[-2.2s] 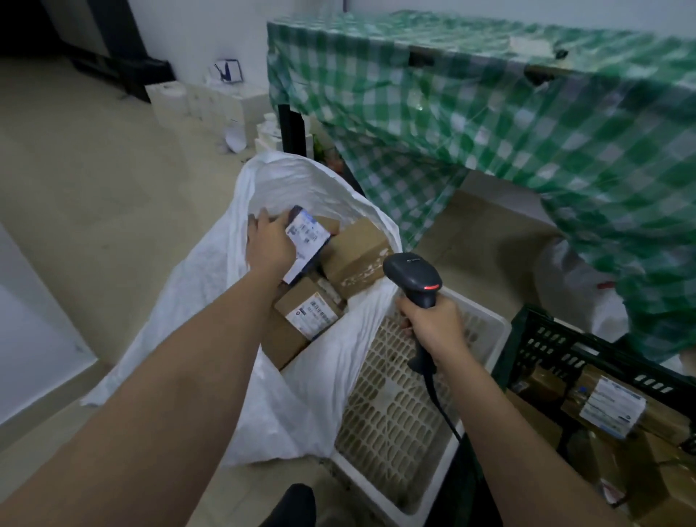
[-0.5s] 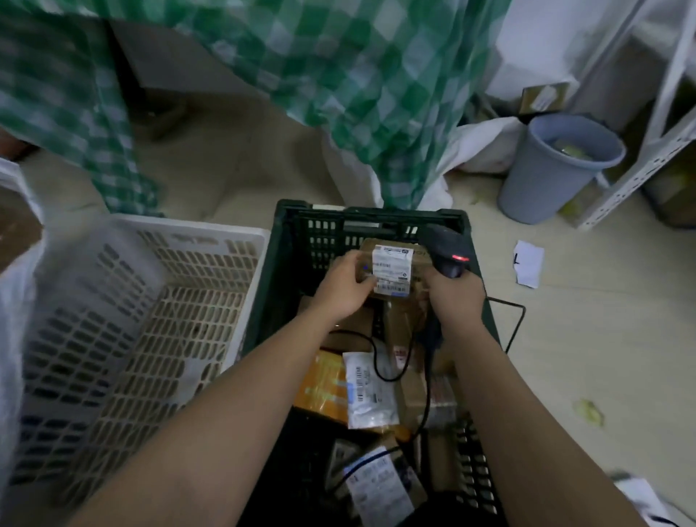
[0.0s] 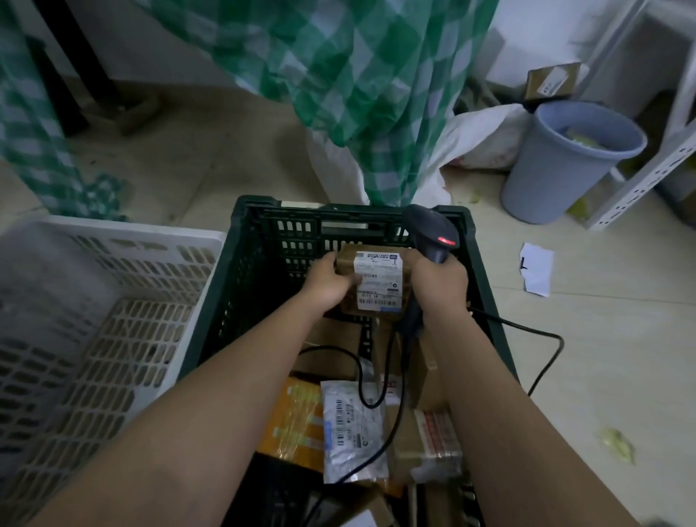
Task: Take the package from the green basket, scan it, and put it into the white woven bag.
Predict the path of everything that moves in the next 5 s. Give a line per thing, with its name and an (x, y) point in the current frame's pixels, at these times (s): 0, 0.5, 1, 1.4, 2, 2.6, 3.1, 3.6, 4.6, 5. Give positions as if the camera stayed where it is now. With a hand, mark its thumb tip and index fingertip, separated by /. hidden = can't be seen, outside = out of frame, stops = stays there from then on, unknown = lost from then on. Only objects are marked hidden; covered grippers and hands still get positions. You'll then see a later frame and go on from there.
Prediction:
black handheld barcode scanner: (432, 239) (378, 221) outside outside outside outside outside outside outside outside
printed cardboard box with white label: (376, 280) (280, 268) outside outside outside outside outside outside outside hidden
left hand: (357, 277)/(344, 256) (252, 247)/(218, 191) outside outside outside unknown
right hand: (402, 250)/(409, 255) (331, 235)/(356, 237) outside outside outside outside outside outside outside outside

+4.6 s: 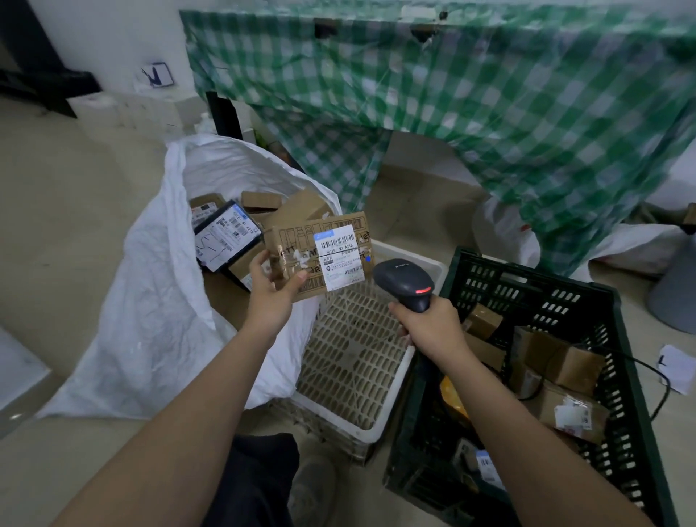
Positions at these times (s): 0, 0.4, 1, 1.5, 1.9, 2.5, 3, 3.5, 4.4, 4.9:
black handheld barcode scanner: (407, 288) (352, 244) (330, 196) (344, 222) (351, 233) (362, 249) (341, 186) (254, 144) outside (359, 119)
white woven bag: (196, 288) (196, 288) (210, 281) (224, 298) (215, 298) (214, 292) (221, 285) (205, 291) (150, 241) (214, 280)
printed cardboard box with white label: (320, 255) (257, 184) (233, 182) (233, 182) (272, 197) (275, 204) (248, 183) (170, 145) stops
left hand: (303, 273)/(272, 251) (239, 192)/(206, 155) (210, 219)/(214, 199) (208, 191)/(191, 157) (296, 217)/(297, 193) (317, 250)/(310, 202) (276, 213)/(272, 172) (108, 196)/(84, 203) outside outside
right hand: (391, 304)/(399, 318) (336, 261)/(342, 277) (318, 206)/(323, 214) (324, 238)/(339, 235) (337, 247)/(345, 244) (340, 258)/(354, 257) (331, 204)/(338, 192) (249, 169)/(254, 152) (219, 47)/(227, 18) (350, 162)/(364, 141)

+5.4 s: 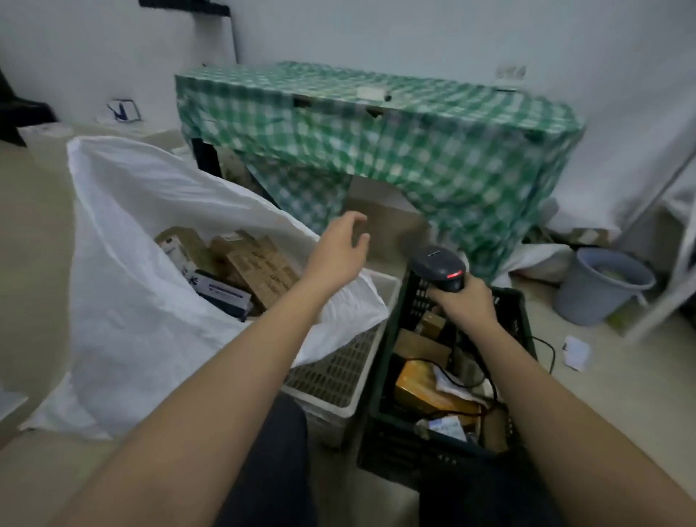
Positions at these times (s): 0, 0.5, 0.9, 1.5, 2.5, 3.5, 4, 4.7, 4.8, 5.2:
black handheld barcode scanner: (440, 272) (498, 336) (478, 343) (483, 324) (383, 290) (375, 306) (386, 291) (357, 279) (353, 275) (313, 241)
white woven bag: (174, 288) (174, 288) (174, 288) (174, 288) (174, 288) (174, 288) (174, 288) (195, 314) (193, 314) (190, 296)
white plastic mailer: (457, 386) (457, 386) (461, 388) (451, 356) (343, 303) (342, 303) (340, 301) (313, 300) (308, 297) (264, 265)
left hand: (367, 231)/(365, 216) (443, 355)/(438, 350) (447, 395)/(450, 375) (425, 341)/(434, 336) (314, 296)/(316, 293) (320, 291)/(324, 286) (310, 289)/(315, 283) (243, 317)/(240, 316) (232, 319)/(236, 321) (197, 279)/(210, 283)
right hand: (430, 291)/(439, 286) (485, 349)/(494, 346) (472, 356)/(476, 354) (467, 335)/(473, 335) (368, 307)/(380, 295) (376, 322)/(385, 325) (366, 303)/(377, 296) (336, 294)/(346, 290) (334, 292)/(343, 288) (293, 258)/(302, 250)

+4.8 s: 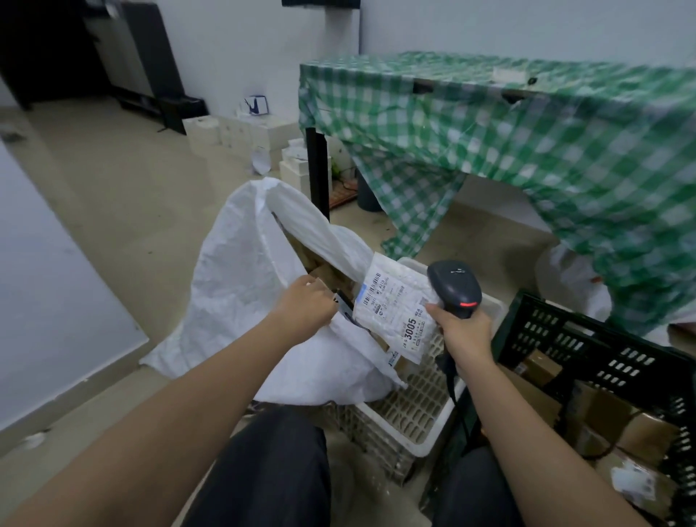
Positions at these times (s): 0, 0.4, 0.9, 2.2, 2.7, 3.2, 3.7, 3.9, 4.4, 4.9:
black handheld barcode scanner: (456, 291) (413, 243) (445, 276) (299, 167) (375, 237) (429, 270) (412, 250) (397, 252) (402, 230) (376, 205)
white woven bag: (272, 304) (275, 288) (277, 289) (216, 282) (239, 284) (255, 284) (251, 281) (248, 282) (238, 279) (246, 278)
white plastic mailer: (396, 306) (354, 262) hidden hidden hidden hidden hidden hidden hidden hidden
left hand: (312, 314)/(315, 317) (283, 266)/(296, 272) (276, 242)/(282, 244) (257, 215)/(255, 219) (278, 256)/(285, 256) (302, 312)/(321, 285) (366, 300)/(383, 270) (355, 285)/(376, 254) (348, 273)/(348, 273) (309, 283)/(318, 245)
right hand: (428, 306)/(440, 304) (386, 259)/(398, 251) (426, 294)/(434, 292) (284, 202)/(291, 195) (353, 252)/(371, 248) (397, 296)/(406, 290) (375, 284)/(380, 265) (359, 288)/(371, 268) (365, 240)/(384, 244) (352, 235)/(369, 219)

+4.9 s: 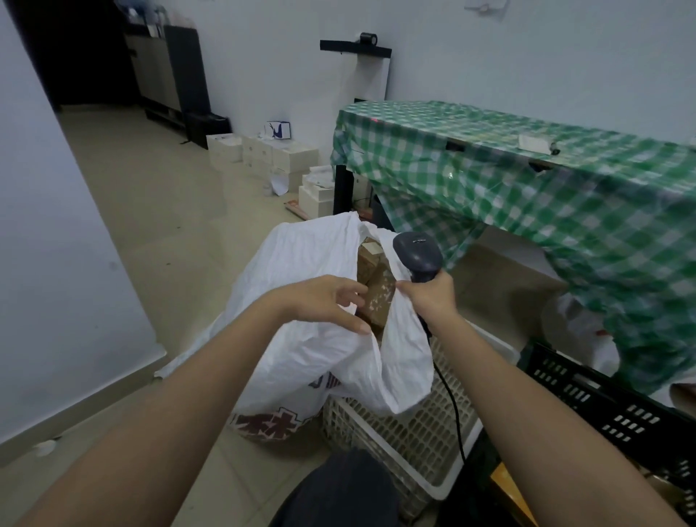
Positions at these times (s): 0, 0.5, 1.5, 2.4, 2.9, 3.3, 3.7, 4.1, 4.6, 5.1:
black handheld barcode scanner: (420, 259) (427, 247) (353, 52) (457, 263) (461, 314) (491, 335) (601, 381) (674, 454) (609, 405) (614, 415)
white woven bag: (310, 321) (331, 348) (283, 262) (327, 320) (328, 318) (318, 317) (344, 321) stops
left hand: (367, 332)/(371, 293) (383, 232)/(354, 218) (176, 82)/(175, 92) (234, 216)/(227, 163) (318, 344)/(314, 330) (309, 424)/(279, 397) (516, 387)/(508, 368) (578, 429)/(572, 417) (568, 404)/(559, 391) (573, 426)/(539, 395)
right hand: (396, 284)/(411, 269) (409, 271)/(422, 257) (331, 88)/(342, 71) (443, 297)/(459, 276) (445, 353)/(459, 334) (474, 366)/(489, 346) (565, 405)/(579, 397) (654, 472)/(667, 473) (597, 415)/(602, 419) (597, 423)/(596, 427)

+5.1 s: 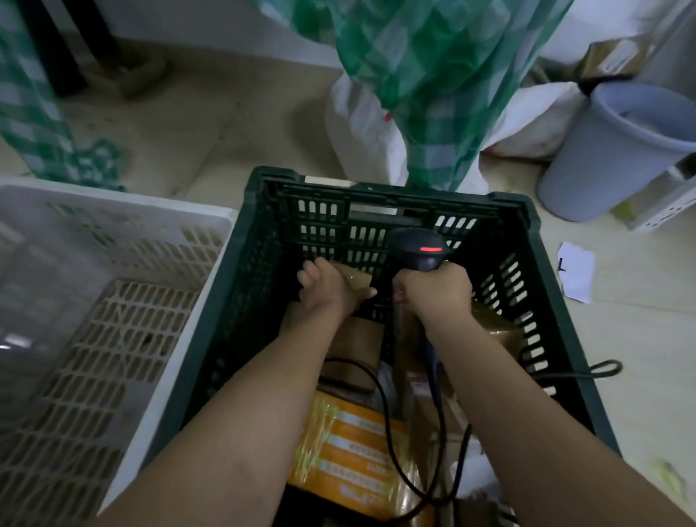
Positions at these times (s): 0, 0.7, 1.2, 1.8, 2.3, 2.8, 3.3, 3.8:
black handheld barcode scanner: (418, 252) (429, 281) hidden outside hidden hidden hidden hidden
small brown box marked 1-3: (349, 284) (221, 359) hidden outside outside outside outside outside
left hand: (376, 288)/(324, 263) (226, 405)/(149, 266) unknown
right hand: (397, 282)/(399, 285) (335, 287)/(375, 300) unknown

